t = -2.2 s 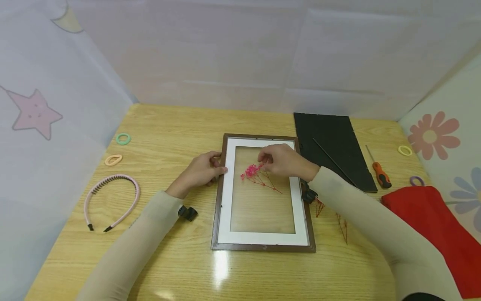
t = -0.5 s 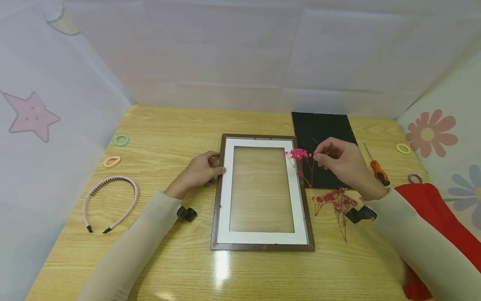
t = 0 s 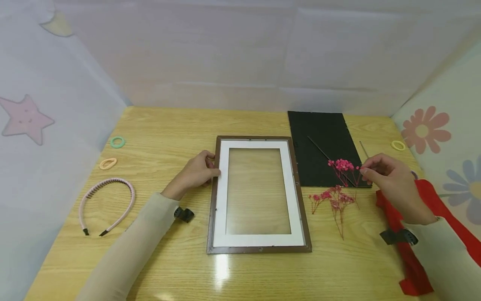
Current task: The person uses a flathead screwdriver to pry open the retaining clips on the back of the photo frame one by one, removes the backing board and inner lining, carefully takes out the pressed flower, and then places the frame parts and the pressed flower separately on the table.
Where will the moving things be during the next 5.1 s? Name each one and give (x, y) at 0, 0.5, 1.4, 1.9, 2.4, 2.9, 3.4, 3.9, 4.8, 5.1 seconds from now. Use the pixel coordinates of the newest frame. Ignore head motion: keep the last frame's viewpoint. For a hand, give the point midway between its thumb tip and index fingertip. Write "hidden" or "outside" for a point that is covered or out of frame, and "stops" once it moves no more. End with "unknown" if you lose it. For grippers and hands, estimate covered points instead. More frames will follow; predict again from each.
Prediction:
pink pressed flower sprig: (346, 171) (364, 199) (359, 207) stops
white rectangular mat liner: (258, 192) (258, 192) (258, 192) (258, 192) (255, 200) (256, 200) (257, 198) (256, 200) (256, 192) (253, 178)
left hand: (212, 165) (211, 170) (212, 171) (211, 174) (209, 187) (210, 190) (209, 191) stops
right hand: (355, 168) (373, 193) (348, 190) (267, 239) (267, 256) (269, 256) (269, 255) (268, 256) (268, 248) (267, 237)

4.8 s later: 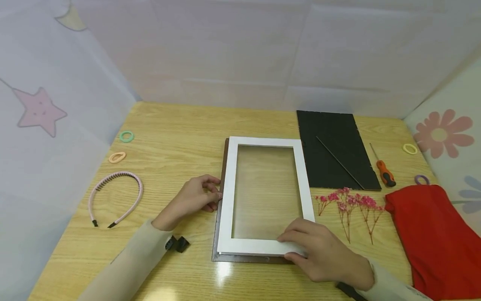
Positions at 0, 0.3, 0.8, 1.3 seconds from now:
white rectangular mat liner: (266, 192) (264, 178) (239, 129) (196, 113)
right hand: (274, 248) (273, 237) (250, 180) (201, 158)

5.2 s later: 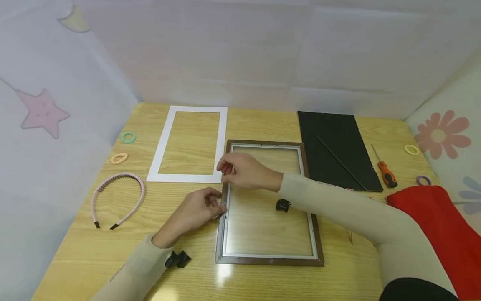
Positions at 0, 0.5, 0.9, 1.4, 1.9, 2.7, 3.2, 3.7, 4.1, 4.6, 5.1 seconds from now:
brown wooden photo frame: (268, 201) (268, 202) (267, 202) (267, 199) (268, 197) (270, 193) (269, 194) (267, 201) (266, 207) (268, 218) (270, 220)
clear plastic sheet: (268, 201) (268, 201) (268, 201) (268, 201) (268, 196) (270, 192) (270, 191) (272, 199) (273, 204) (278, 213) (285, 217)
left hand: (217, 203) (217, 204) (218, 212) (219, 220) (216, 216) (215, 211) (217, 213) (216, 220) (216, 219) (218, 224) (216, 199)
right hand: (214, 175) (276, 186) (310, 214) (307, 228) (311, 219) (315, 213) (313, 215) (308, 204) (301, 207) (304, 207) (308, 202)

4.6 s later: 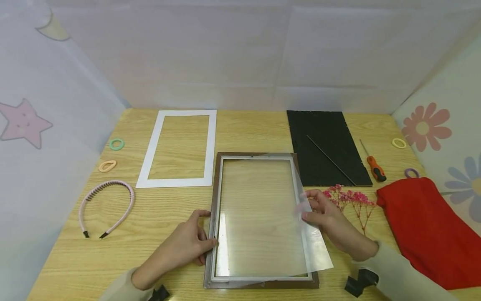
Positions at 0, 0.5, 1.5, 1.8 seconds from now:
clear plastic sheet: (269, 213) (277, 216) (293, 158) (303, 93)
left hand: (209, 227) (207, 201) (212, 191) (212, 192)
right hand: (295, 206) (298, 200) (323, 153) (326, 106)

